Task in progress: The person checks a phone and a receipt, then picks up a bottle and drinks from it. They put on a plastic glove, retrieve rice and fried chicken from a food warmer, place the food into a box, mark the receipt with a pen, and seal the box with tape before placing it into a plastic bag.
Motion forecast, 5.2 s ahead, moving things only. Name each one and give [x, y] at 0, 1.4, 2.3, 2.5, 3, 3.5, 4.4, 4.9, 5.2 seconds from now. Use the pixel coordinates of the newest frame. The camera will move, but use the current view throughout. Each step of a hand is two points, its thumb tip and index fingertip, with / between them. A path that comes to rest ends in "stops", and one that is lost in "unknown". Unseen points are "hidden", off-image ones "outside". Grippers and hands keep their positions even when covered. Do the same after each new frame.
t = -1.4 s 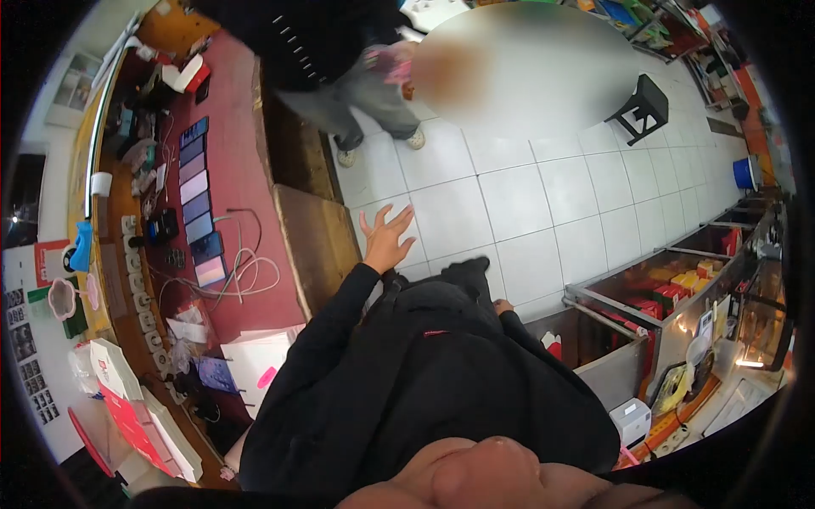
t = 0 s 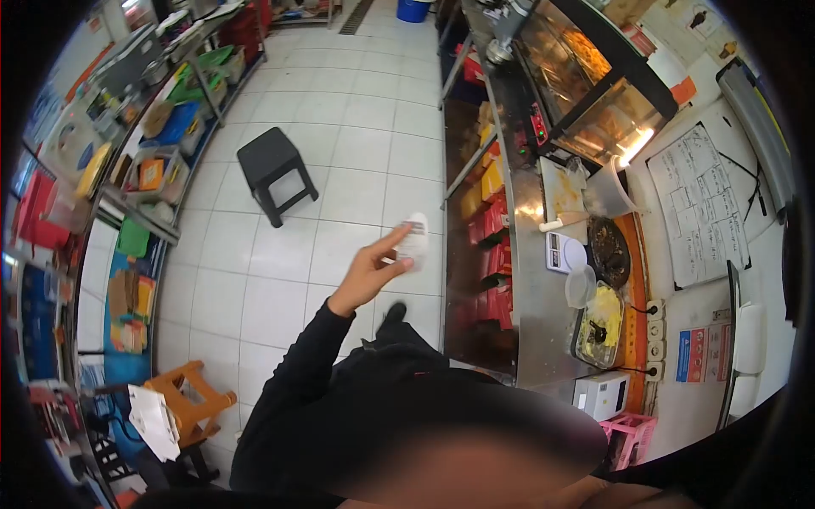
white receipt with pink marks: [414, 241] [620, 47] stops
left hand: [406, 261]/[405, 223] [534, 71]/[539, 84] [530, 77]/[535, 86] [528, 76]/[533, 84] [527, 82]/[530, 89] stops
right hand: [452, 376]/[452, 372] [628, 47]/[626, 40] [658, 75]/[652, 63] [654, 74]/[648, 61] [657, 58]/[656, 53] [646, 51]/[649, 56] [682, 89]/[686, 82] unknown

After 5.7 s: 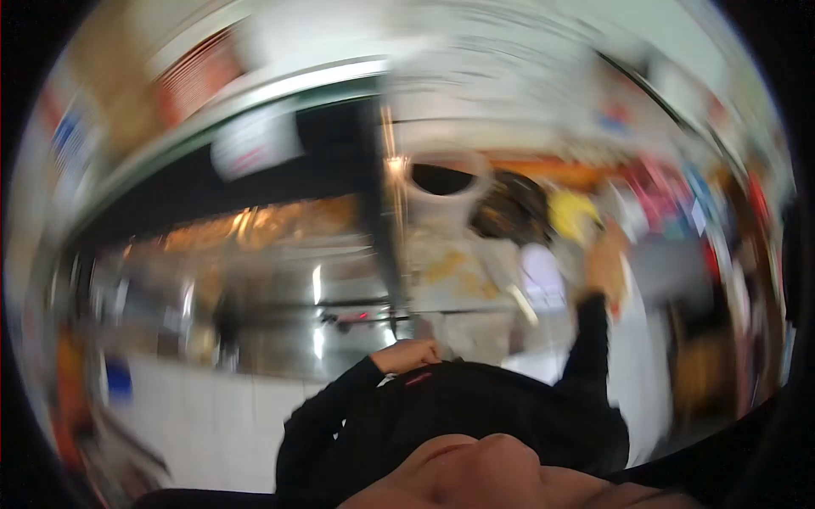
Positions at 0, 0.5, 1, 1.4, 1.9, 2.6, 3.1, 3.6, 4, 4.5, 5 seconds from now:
clear plastic glove: hidden [493, 344] [493, 344] [484, 338] [475, 305] [425, 307] [431, 281] [436, 300] [446, 310] [430, 304] [412, 296]
left hand: [431, 367]/[437, 365] [463, 371]/[470, 368] [460, 364]/[457, 358] [483, 326]/[486, 321] [468, 302]/[463, 276] [393, 276]/[420, 279] [428, 300]/[417, 288] [425, 300]/[429, 289] [414, 305]/[432, 302] [396, 299]/[424, 284] [373, 304]/[407, 287]
right hand: [591, 227]/[599, 220] [574, 340]/[582, 331] [573, 332]/[580, 322] [575, 331]/[585, 326] [495, 311]/[496, 311] [443, 293]/[439, 295] [458, 285]/[450, 292] [449, 294]/[449, 292] [451, 287]/[448, 292] [431, 300]/[415, 299] [462, 279]/[460, 286]

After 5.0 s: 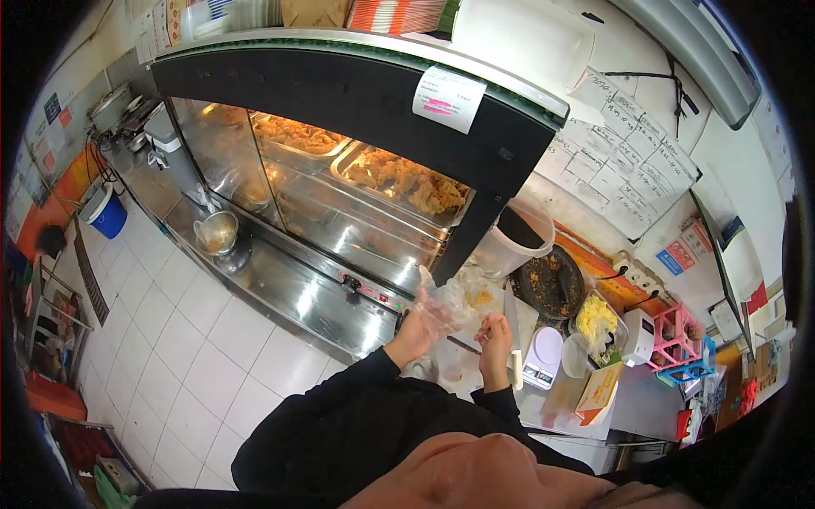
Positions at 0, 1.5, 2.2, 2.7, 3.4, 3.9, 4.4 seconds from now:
clear plastic glove: [442, 305] [247, 374] hidden hidden hidden hidden hidden
grey cooler lid: [160, 123] [160, 123] [160, 123] [160, 123] [173, 111] [183, 102] [183, 67]
left hand: [407, 292]/[445, 295] [217, 364]/[239, 333] [136, 382]/[156, 364] [111, 273]/[127, 266] [130, 151]/[143, 146] [137, 104]/[150, 91] [133, 81]/[149, 69]
right hand: [493, 315]/[487, 320] [260, 406]/[257, 401] [160, 355]/[161, 349] [144, 181]/[143, 175] [147, 132]/[143, 132] [149, 126]/[143, 125] [179, 134]/[183, 131]

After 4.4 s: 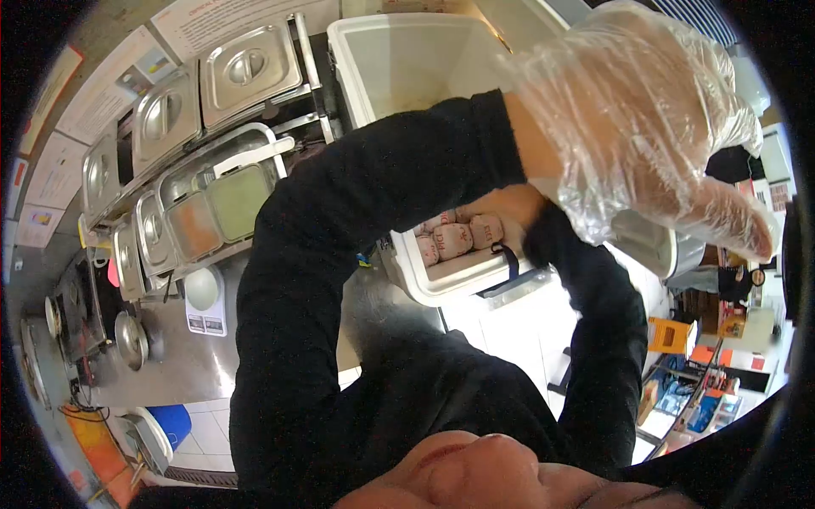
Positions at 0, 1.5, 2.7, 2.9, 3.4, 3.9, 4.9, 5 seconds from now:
grey cooler lid: [548, 32] [658, 271] hidden hidden hidden hidden [732, 226] [732, 226]
paper-wrapped rice portion: hidden [625, 364] [700, 223] [705, 196] [683, 174] hidden hidden hidden
left hand: [724, 281]/[719, 150] [616, 342]/[611, 321] [700, 211]/[698, 211] [699, 202]/[696, 203] [701, 189]/[697, 189] [702, 198]/[698, 196] [676, 224]/[669, 218] [674, 225]/[667, 219]
right hand: [467, 212]/[457, 200] [652, 363]/[635, 355] [708, 224]/[705, 218] [712, 200]/[710, 193] [687, 174]/[685, 171] [699, 177]/[697, 175] [693, 191]/[695, 190] [696, 191]/[697, 190]

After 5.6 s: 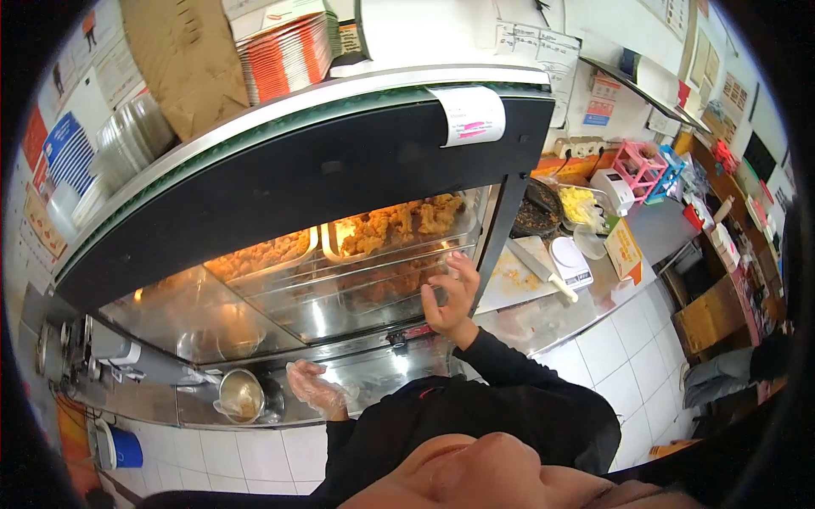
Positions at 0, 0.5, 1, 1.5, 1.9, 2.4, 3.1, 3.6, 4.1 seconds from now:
sliding glass warmer door: [357, 274] [349, 265] [312, 292] hidden hidden hidden hidden hidden hidden
left hand: [291, 373]/[306, 366] [348, 343]/[351, 344] [385, 347]/[390, 350] [589, 347]/[584, 357] [649, 302]/[646, 310] [714, 258]/[712, 264] [743, 253]/[740, 256] [732, 241]/[728, 243] [740, 247]/[737, 249]
right hand: [427, 285]/[434, 278] [406, 270]/[408, 253] [375, 288]/[367, 273] [619, 338]/[625, 327] [651, 337]/[649, 330] [692, 348]/[691, 343] [735, 321]/[735, 317] [730, 281]/[729, 279] [722, 292]/[720, 290]

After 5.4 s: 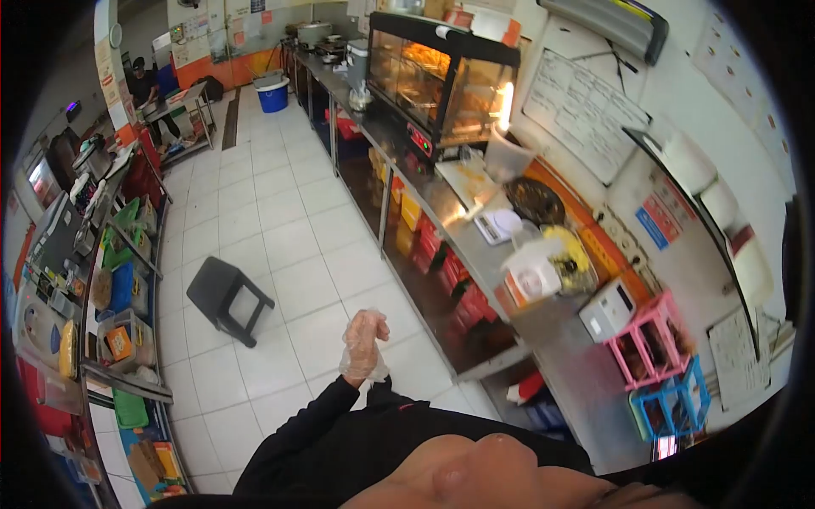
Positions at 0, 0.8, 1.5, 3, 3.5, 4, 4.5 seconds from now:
left hand: [367, 317]/[380, 322] [285, 167]/[292, 172] [371, 96]/[376, 103] [432, 89]/[436, 86] [435, 99]/[442, 90] [435, 105]/[443, 94] [421, 109]/[425, 98]
right hand: [454, 456]/[458, 459] [378, 241]/[383, 245] [382, 153]/[382, 154] [405, 113]/[409, 112] [406, 133]/[409, 133] stops

